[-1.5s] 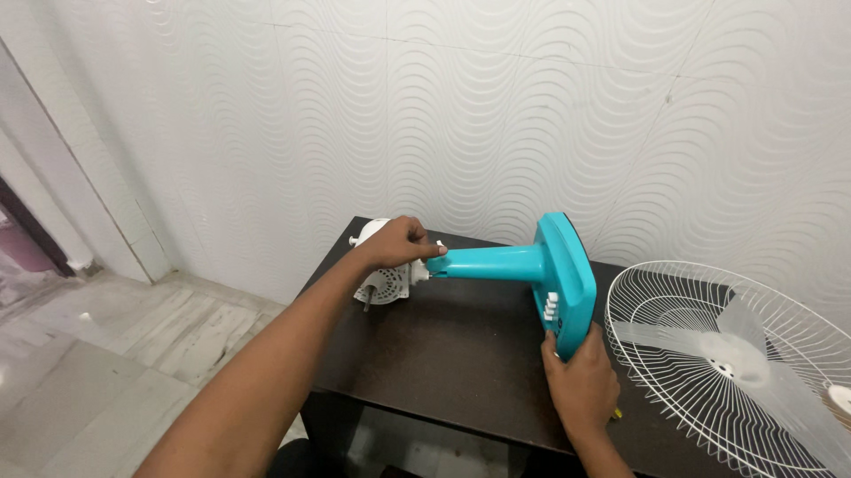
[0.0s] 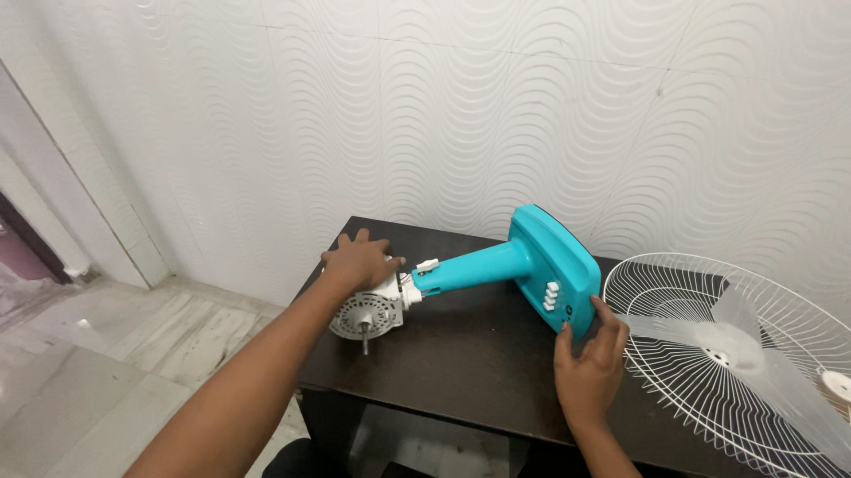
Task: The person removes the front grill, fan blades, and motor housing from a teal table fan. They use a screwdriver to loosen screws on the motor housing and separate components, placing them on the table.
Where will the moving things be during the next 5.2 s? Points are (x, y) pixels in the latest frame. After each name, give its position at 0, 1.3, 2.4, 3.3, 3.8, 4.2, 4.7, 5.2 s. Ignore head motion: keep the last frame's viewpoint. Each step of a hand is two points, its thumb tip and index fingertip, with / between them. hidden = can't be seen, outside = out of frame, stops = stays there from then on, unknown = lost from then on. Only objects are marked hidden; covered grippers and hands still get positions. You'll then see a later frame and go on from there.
left hand: (400, 262)/(386, 250) (443, 272)/(441, 259) (434, 259)/(440, 246) (429, 257)/(429, 247) (430, 252)/(424, 253) (429, 249)/(423, 247) (430, 282)/(427, 276) (436, 258)/(419, 284)
right hand: (564, 329)/(595, 300) (438, 288)/(455, 279) (438, 283)/(455, 275) (445, 278)/(462, 272) (446, 272)/(462, 271) (431, 281)/(461, 270) (430, 293)/(441, 285) (426, 295)/(451, 266)

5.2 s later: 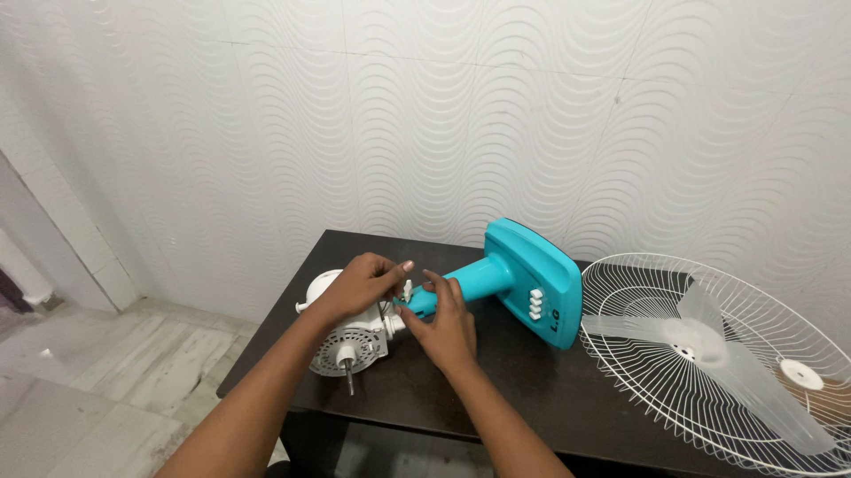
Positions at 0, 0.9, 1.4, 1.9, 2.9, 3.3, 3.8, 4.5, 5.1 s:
left hand: (410, 267)/(395, 295) (410, 267)/(413, 261) (408, 269)/(408, 265) (418, 264)/(417, 248) (413, 271)/(411, 259) (415, 305)/(418, 292) (412, 277)/(414, 264) (409, 264)/(406, 263) (407, 262)/(406, 254)
right hand: (402, 306)/(425, 275) (429, 285)/(443, 280) (424, 284)/(441, 277) (419, 287)/(440, 282) (431, 282)/(440, 284) (432, 282)/(440, 285) (435, 288)/(437, 287) (436, 297)/(438, 281) (438, 294)/(440, 279)

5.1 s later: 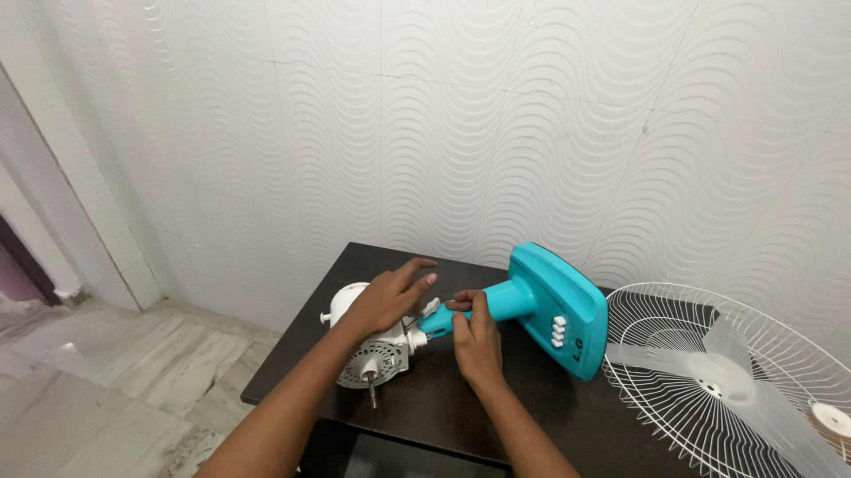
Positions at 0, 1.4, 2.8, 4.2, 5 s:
left hand: (429, 279)/(428, 271) (435, 312)/(428, 300) (431, 276)/(437, 291) (439, 287)/(430, 291) (423, 308)/(421, 295)
right hand: (457, 312)/(459, 298) (456, 317)/(457, 301) (426, 317)/(446, 310) (444, 319)/(441, 300) (437, 307)/(445, 303)

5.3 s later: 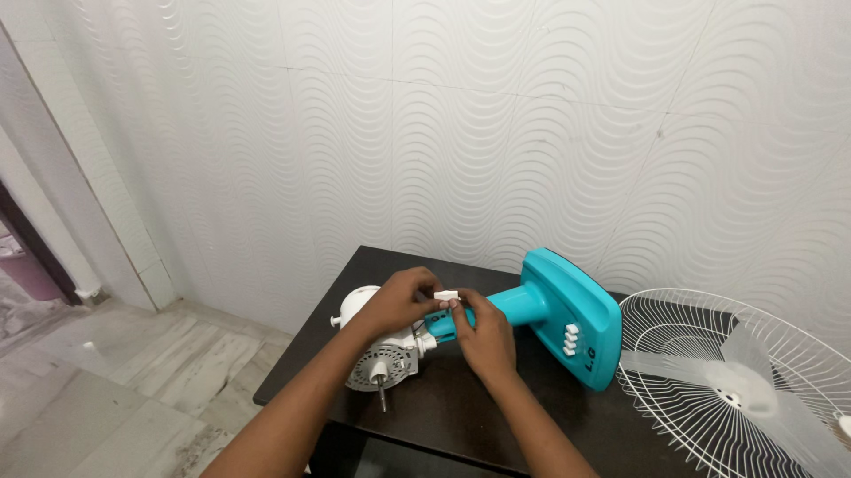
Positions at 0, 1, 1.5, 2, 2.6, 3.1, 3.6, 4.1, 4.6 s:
small white wing knob: (445, 295) (679, 418) (677, 420) stops
left hand: (449, 306)/(440, 297) (408, 361)/(406, 321) (416, 363)/(410, 322) (421, 329)/(416, 299) (419, 297)/(419, 284) (406, 297)/(416, 278) (407, 299)/(412, 280) (410, 311)/(411, 284) (424, 312)/(410, 288)
right hand: (453, 302)/(455, 294) (675, 426)/(691, 424) (611, 367)/(629, 353) (562, 384)/(591, 380) (553, 401)/(573, 390) (555, 400)/(577, 414) (549, 417)/(564, 413) (568, 401)/(600, 386) (582, 409)/(572, 369)

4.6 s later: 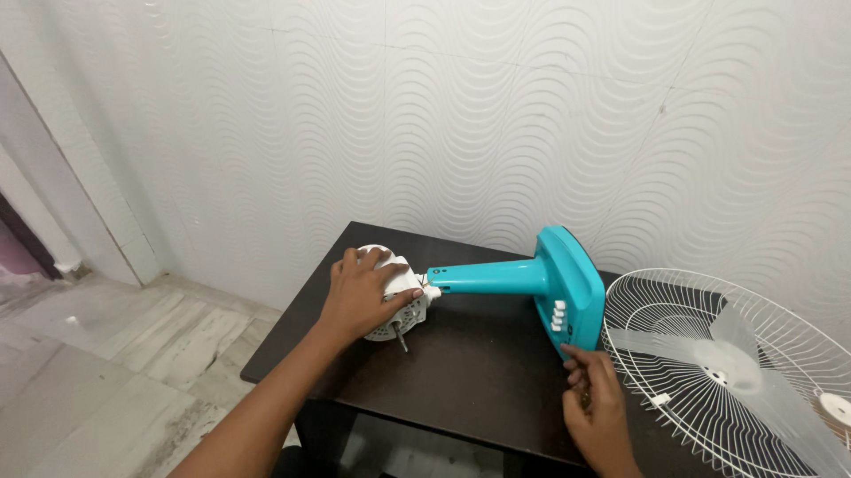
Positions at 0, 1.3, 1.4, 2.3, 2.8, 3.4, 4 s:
yellow-handled screwdriver: hidden (511, 342) (511, 343) (486, 371) (465, 343) (463, 343) (460, 337)
left hand: (417, 295)/(404, 271) (446, 313)/(433, 285) (446, 312)/(432, 285) (430, 302)/(423, 279) (426, 285)/(426, 279) (418, 312)/(419, 279) (420, 309)/(421, 278)
right hand: (573, 392)/(564, 352) (503, 351)/(500, 327) (505, 346)/(506, 331) (484, 379)/(481, 363) (454, 344)/(450, 334) (459, 339)/(454, 330) (460, 336)/(458, 333)

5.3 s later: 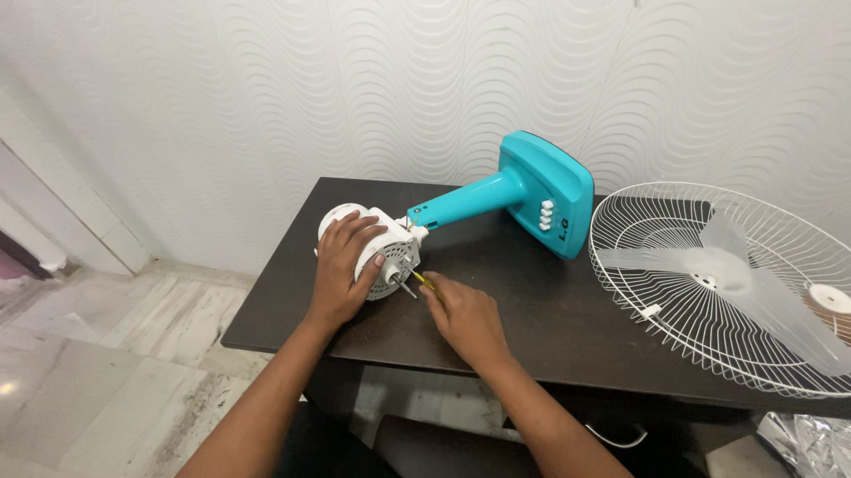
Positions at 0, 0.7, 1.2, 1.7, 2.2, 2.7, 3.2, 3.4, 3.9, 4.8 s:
yellow-handled screwdriver: (424, 280) (423, 280) (421, 283) (412, 312) (443, 285) (447, 275) (439, 286) stops
left hand: (380, 256)/(383, 230) (381, 255)/(385, 230) (382, 256)/(386, 232) (380, 259)/(385, 234) (380, 259)/(383, 233) (381, 262)/(382, 234) (381, 262)/(383, 235) (382, 262)/(384, 235) (382, 263)/(383, 234) (423, 223)/(399, 224)
right hand: (424, 291)/(426, 275) (424, 290)/(429, 280) (421, 293)/(430, 278) (430, 301)/(422, 290) (434, 283)/(447, 282) (444, 276)/(447, 282) (433, 286)/(434, 282) stops

